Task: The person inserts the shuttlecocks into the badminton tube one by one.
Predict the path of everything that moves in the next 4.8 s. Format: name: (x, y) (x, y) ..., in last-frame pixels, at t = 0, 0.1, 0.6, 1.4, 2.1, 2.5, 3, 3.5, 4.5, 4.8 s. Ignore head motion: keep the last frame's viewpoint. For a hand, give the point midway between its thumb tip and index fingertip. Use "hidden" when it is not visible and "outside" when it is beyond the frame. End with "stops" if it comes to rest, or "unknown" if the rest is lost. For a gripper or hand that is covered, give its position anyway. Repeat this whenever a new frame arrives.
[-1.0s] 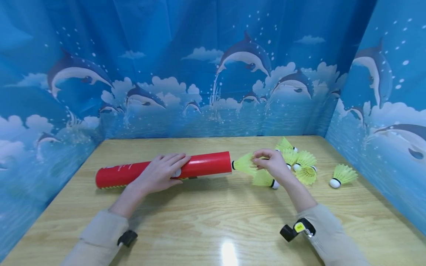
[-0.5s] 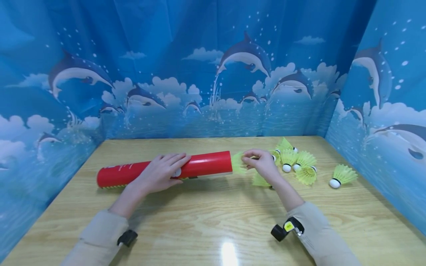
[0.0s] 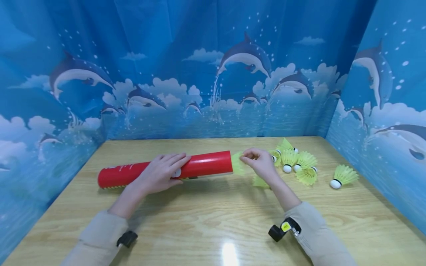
right hand: (240, 158) (239, 158) (236, 158) (231, 161) (231, 160) (234, 158) (248, 156) (270, 158) (315, 163) (314, 167)

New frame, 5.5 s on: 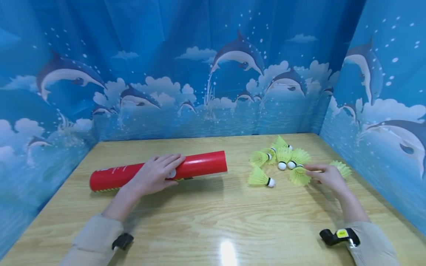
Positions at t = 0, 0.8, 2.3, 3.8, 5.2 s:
yellow shuttlecock: (300, 175) (296, 183) (250, 161) (230, 162) hidden
right hand: (305, 169) (301, 173) (258, 153) (230, 156) (230, 156)

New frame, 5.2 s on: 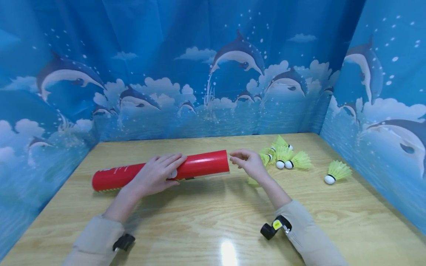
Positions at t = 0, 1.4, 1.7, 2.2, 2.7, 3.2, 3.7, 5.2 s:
yellow shuttlecock: (299, 161) (299, 161) (299, 161) (298, 162) (297, 164) (300, 161) (290, 157) (244, 157)
right hand: (230, 156) (306, 151) (312, 151) (309, 156) (307, 161) (310, 159) (301, 156) (256, 158)

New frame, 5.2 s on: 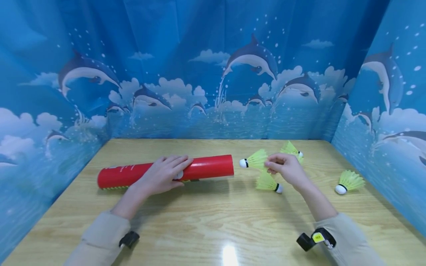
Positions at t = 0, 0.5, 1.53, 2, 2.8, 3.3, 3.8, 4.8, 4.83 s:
yellow shuttlecock: (254, 160) (242, 165) (239, 164) hidden hidden hidden hidden hidden hidden
right hand: (265, 163) (250, 168) (240, 166) (236, 168) (237, 170) (261, 166) (294, 161) (353, 165) (354, 165)

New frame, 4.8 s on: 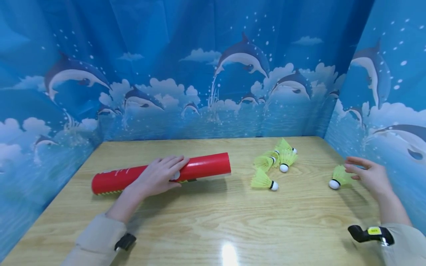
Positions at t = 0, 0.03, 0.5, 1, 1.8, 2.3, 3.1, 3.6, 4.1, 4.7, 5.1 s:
yellow shuttlecock: (341, 177) (341, 177) (341, 177) (341, 177) (305, 158) (280, 156) (242, 160) (236, 160) (234, 161) (231, 161) (230, 162)
right hand: (345, 160) (346, 160) (353, 168) (352, 173) (314, 158) (290, 154) (252, 157) (244, 159) (238, 162) (235, 163) (233, 165)

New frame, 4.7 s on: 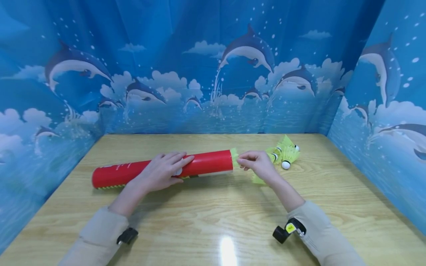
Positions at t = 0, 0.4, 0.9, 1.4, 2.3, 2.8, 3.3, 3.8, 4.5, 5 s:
yellow shuttlecock: (258, 179) (258, 179) (258, 179) (258, 179) (258, 179) (258, 179) (258, 179) (266, 180) (268, 183) (261, 169)
right hand: (237, 160) (235, 162) (231, 164) (231, 164) (261, 157) (268, 164) (261, 167) (261, 171) (267, 173) (266, 165)

